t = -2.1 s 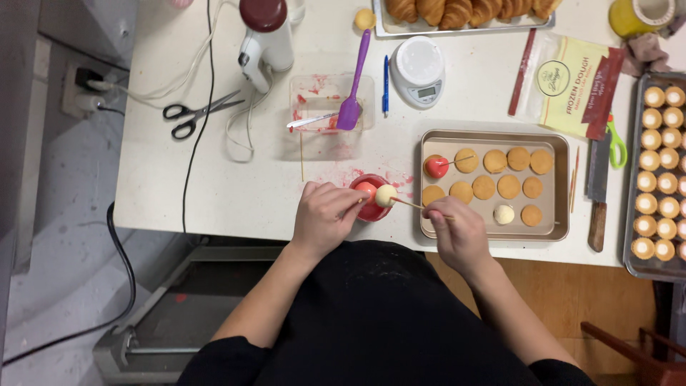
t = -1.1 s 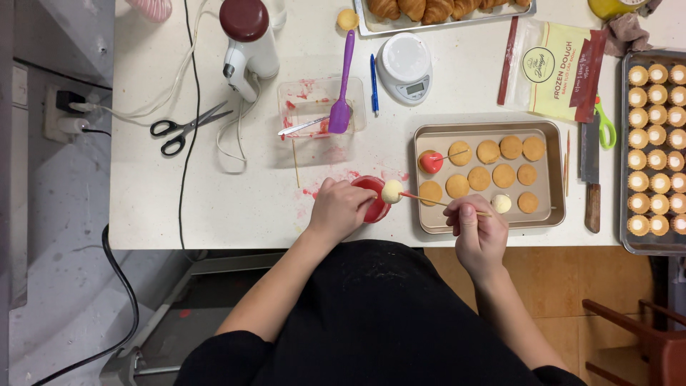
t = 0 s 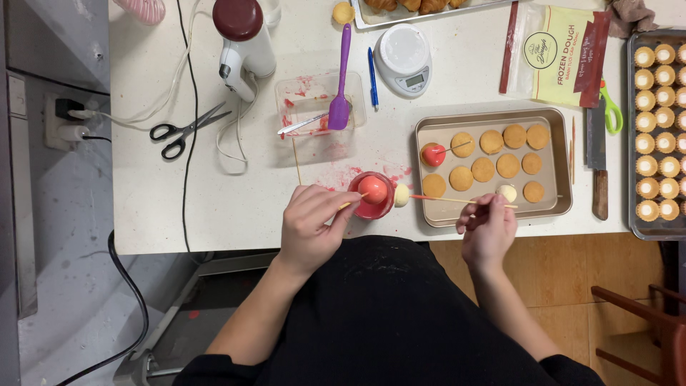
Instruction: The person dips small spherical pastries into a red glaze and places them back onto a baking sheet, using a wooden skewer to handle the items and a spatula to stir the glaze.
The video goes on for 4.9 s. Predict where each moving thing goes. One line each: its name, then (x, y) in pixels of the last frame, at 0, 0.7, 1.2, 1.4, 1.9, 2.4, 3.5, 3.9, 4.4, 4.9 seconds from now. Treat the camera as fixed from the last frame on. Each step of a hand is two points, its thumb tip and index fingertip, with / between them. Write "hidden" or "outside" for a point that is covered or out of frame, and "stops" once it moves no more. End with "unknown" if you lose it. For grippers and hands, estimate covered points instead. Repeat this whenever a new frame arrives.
round pastry on a wooden skewer: (372, 190) (366, 191) (362, 189) (362, 190) (361, 197) (357, 204) (366, 195) stops
round pastry on a wooden skewer: (401, 195) (372, 203) (372, 197) (375, 198) (378, 196) (382, 196) (391, 193) (395, 190) (393, 194) (387, 196)
left hand: (356, 205)/(356, 195) (362, 199)/(361, 191) (359, 197)/(357, 190) (359, 198)/(357, 191) (357, 204)/(357, 196) (342, 208)/(339, 201) (361, 201)/(362, 196) (363, 199)/(364, 190) stops
right hand: (503, 196)/(485, 204) (390, 208)/(391, 204) (420, 198)/(413, 200) (434, 196)/(421, 200) (438, 200)/(425, 205) (479, 192)/(462, 201) (496, 192)/(479, 200) (506, 193)/(488, 201) (499, 194)/(482, 201) (480, 202)/(465, 210)

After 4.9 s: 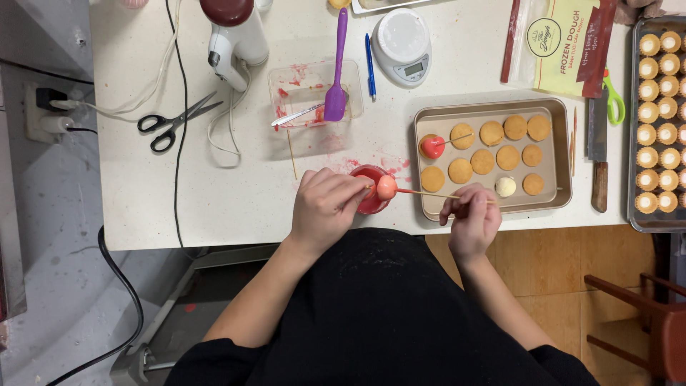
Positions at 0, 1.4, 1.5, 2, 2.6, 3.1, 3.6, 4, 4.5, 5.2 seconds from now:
round pastry on a wooden skewer: (386, 188) (383, 184) (380, 185) (379, 185) (378, 186) (370, 197) (373, 190) (390, 185) stops
left hand: (366, 193)/(366, 185) (363, 195)/(365, 187) (365, 195)/(366, 188) (363, 197)/(365, 189) (359, 200)/(358, 192) (358, 197)/(356, 191) (350, 192)/(348, 186) (347, 190)/(345, 185) (361, 191)/(363, 185) (360, 196)/(362, 190)
right hand: (481, 194)/(465, 202) (451, 198)/(437, 203) (452, 200)/(437, 205) (442, 195)/(429, 203) (447, 189)/(433, 197) (379, 197)/(380, 194) (450, 178)/(436, 190) (498, 178)/(480, 189) (514, 176)/(493, 186) (519, 178)/(497, 188)

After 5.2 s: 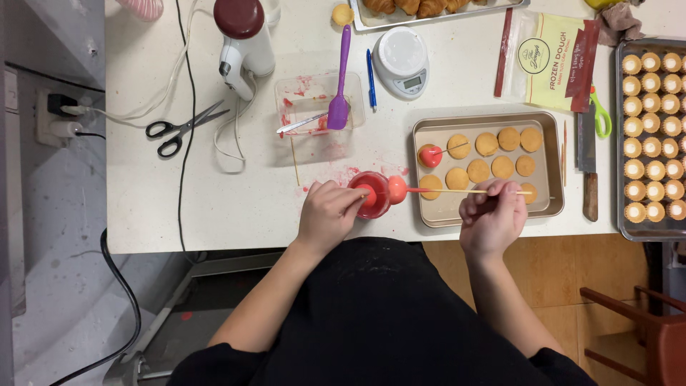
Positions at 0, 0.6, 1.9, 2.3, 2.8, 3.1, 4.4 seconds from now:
round pastry on a wooden skewer: (396, 190) (392, 183) stops
right hand: (517, 184)/(496, 194) (499, 166)/(482, 178) (472, 137)/(459, 152) (475, 135)/(464, 151) (476, 135)/(464, 150) (474, 137)/(461, 153) (480, 140)/(468, 155)

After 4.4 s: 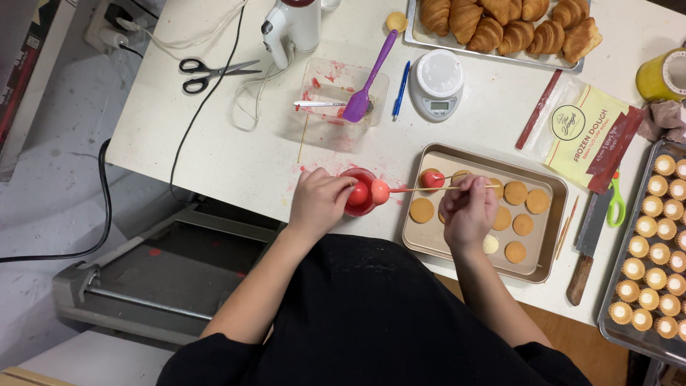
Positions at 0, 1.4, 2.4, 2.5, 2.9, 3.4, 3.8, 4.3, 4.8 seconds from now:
right hand: (484, 178)/(467, 189) (483, 173)/(466, 184) (473, 174)/(457, 184) (473, 173)/(457, 185) (473, 173)/(458, 184) (475, 174)/(459, 183) (476, 172)/(461, 183) (467, 168)/(452, 181) (486, 171)/(469, 181)

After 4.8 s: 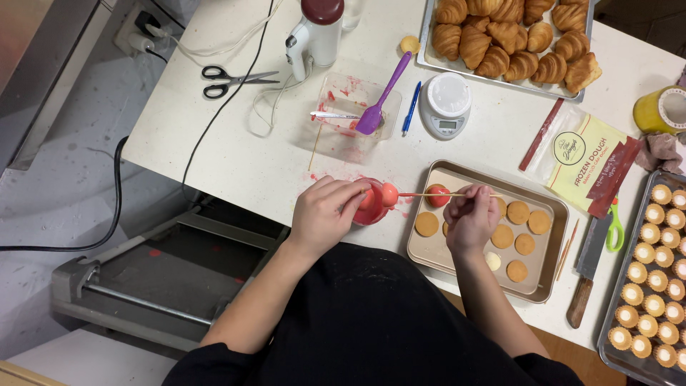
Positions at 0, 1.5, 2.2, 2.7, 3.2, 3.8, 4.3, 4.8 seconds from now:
round pastry on a wooden skewer: (388, 195) (375, 202) (385, 193) stops
left hand: (361, 196)/(365, 186) (360, 192)/(363, 181) (349, 196)/(351, 187) (355, 195)/(355, 186) (356, 196)/(359, 186) (358, 193)/(360, 184) (336, 186)/(336, 180) (333, 187)/(334, 182)
right hand: (489, 188)/(472, 197) (426, 191)/(419, 198) (482, 182)/(467, 193) (497, 179)/(480, 191) stops

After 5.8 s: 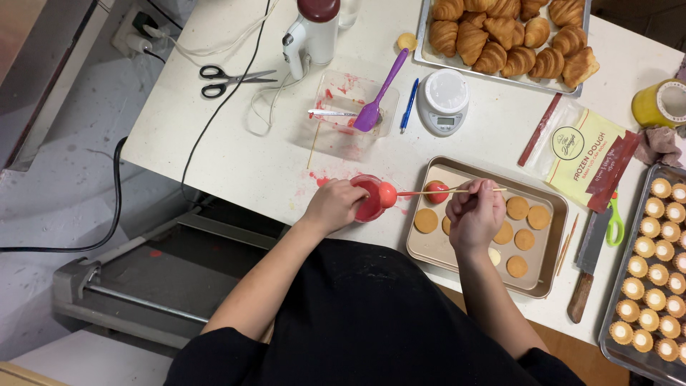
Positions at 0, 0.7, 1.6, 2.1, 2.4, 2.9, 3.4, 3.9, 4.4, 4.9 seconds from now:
left hand: (361, 200)/(364, 197) (354, 190)/(356, 179) (356, 192)/(357, 180) (355, 192)/(356, 181) (356, 192)/(357, 182) (355, 190)/(355, 181) (353, 190)/(354, 180) (355, 192)/(357, 180) (346, 187)/(346, 181) (332, 186)/(333, 181)

